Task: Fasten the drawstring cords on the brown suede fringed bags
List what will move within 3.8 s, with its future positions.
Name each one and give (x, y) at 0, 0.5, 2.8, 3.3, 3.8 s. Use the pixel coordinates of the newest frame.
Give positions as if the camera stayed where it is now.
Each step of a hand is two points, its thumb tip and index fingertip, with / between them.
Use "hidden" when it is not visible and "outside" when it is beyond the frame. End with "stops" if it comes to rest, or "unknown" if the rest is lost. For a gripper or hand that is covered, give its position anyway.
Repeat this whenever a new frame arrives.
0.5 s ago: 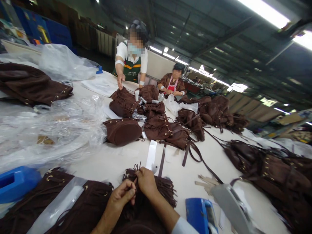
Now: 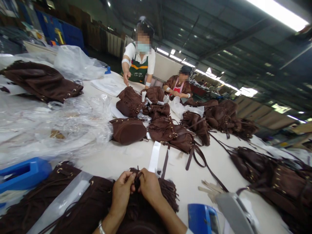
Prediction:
brown suede fringed bag: (142, 209) (142, 209) (147, 183) (143, 219) (145, 215)
left hand: (137, 174)/(136, 178) (132, 176)/(130, 173) unknown
right hand: (142, 175)/(139, 179) (141, 175)/(137, 178) (141, 174)/(136, 175) (138, 189)/(134, 187) (139, 184)/(136, 185)

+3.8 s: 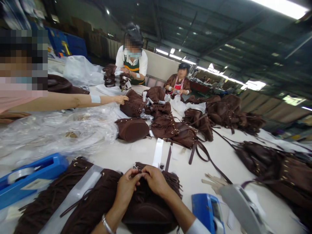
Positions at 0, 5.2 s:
brown fringed bag with white wrapping band: (76, 198) (118, 97)
left hand: (143, 174)/(140, 173) (102, 80)/(105, 84)
right hand: (144, 174)/(142, 176) (132, 91)/(132, 92)

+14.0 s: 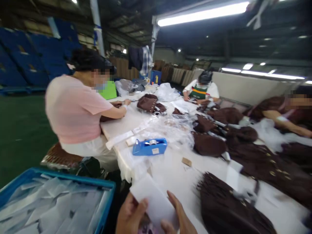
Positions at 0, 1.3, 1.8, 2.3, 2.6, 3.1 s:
brown suede fringed bag: (232, 209) (246, 209) (245, 216) (244, 211) (244, 213) (244, 215)
translucent white protective sheet: (154, 201) (238, 232) outside outside outside hidden
left hand: (136, 193)/(136, 186) (223, 213)/(228, 205) (212, 203)/(224, 205) (221, 207)/(224, 212) (220, 227)/(229, 223) (214, 227)/(230, 232)

